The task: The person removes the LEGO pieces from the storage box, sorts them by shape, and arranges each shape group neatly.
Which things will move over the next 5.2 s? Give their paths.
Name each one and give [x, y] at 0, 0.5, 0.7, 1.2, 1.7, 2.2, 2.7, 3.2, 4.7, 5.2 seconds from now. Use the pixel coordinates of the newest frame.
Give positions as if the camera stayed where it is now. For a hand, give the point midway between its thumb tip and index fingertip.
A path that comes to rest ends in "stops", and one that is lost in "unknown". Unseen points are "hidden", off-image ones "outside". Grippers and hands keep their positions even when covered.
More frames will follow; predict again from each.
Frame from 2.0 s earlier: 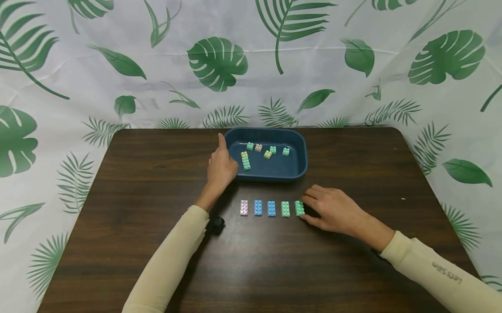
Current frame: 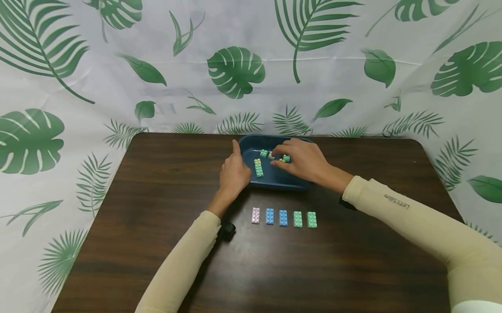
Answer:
green rectangular LEGO brick: [259, 170] [259, 170] [259, 170] [258, 169] [259, 170] [259, 171] [259, 173] [276, 166] [331, 220] [329, 220]
right hand: [275, 162] [265, 170] [263, 171] [262, 171] [262, 172] [262, 174] [262, 174] [280, 169] [334, 220] [332, 222]

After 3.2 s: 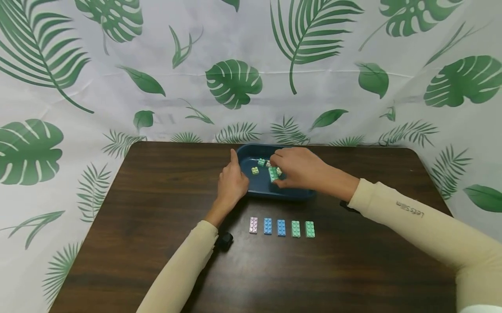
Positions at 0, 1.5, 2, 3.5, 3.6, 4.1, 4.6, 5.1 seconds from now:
green rectangular LEGO brick: [273, 174] [329, 228] [327, 228] stops
right hand: [277, 178] [331, 229] [329, 230] [307, 176] [303, 171] [287, 169] [280, 171] [280, 171]

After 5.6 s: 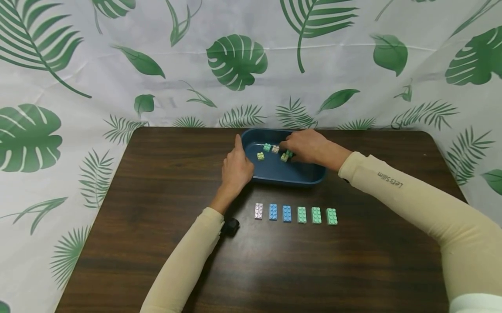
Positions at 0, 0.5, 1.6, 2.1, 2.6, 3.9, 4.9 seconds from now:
yellow square LEGO brick: [284, 157] [284, 159] [282, 163] [265, 200] [260, 228] [258, 230] [259, 232]
right hand: [288, 157] [287, 161] [286, 167] [271, 204] [268, 232] [266, 233] [304, 148]

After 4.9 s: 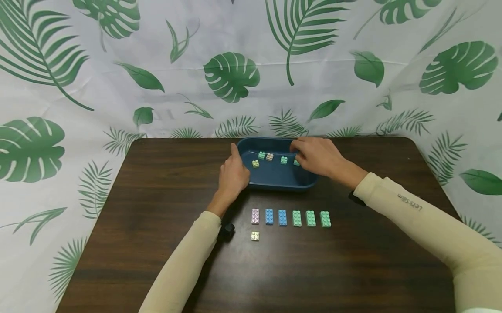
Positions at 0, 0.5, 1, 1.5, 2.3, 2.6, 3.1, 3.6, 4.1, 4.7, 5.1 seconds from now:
green square LEGO brick: [296, 162] [297, 162] [297, 162] [296, 161] [277, 181] [272, 201] [268, 230] [267, 235] stops
right hand: [296, 154] [296, 162] [295, 162] [296, 161] [279, 184] [274, 203] [272, 233] [271, 237] [268, 236] [296, 177] [300, 161]

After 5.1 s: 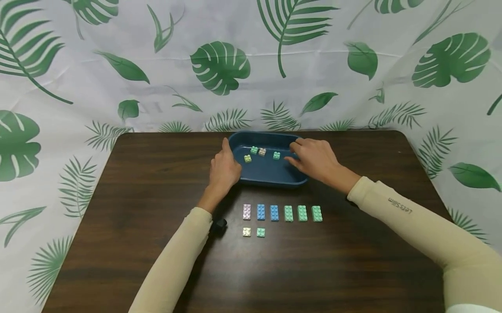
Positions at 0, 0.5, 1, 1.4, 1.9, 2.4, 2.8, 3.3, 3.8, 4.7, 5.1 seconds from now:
green square LEGO brick: [276, 155] [276, 155] [276, 155] [277, 155] [278, 160] [272, 185] [275, 216] [276, 232] stops
right hand: [292, 156] [287, 158] [281, 160] [281, 159] [282, 164] [277, 188] [280, 220] [280, 236] [279, 236] [274, 156] [268, 149]

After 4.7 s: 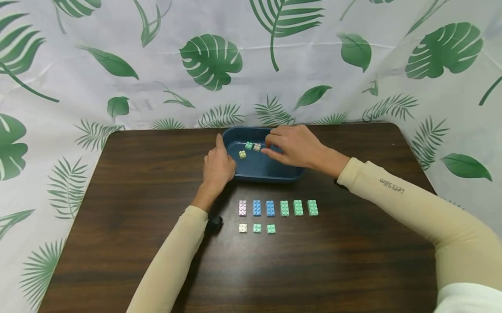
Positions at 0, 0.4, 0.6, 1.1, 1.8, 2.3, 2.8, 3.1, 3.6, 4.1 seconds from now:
pale pink square LEGO brick: [256, 147] [256, 147] [256, 147] [256, 147] [256, 147] [260, 150] [268, 161] [276, 184] [285, 223] [289, 228]
right hand: [268, 151] [262, 145] [263, 147] [263, 148] [262, 147] [267, 151] [275, 164] [283, 186] [291, 224] [295, 229]

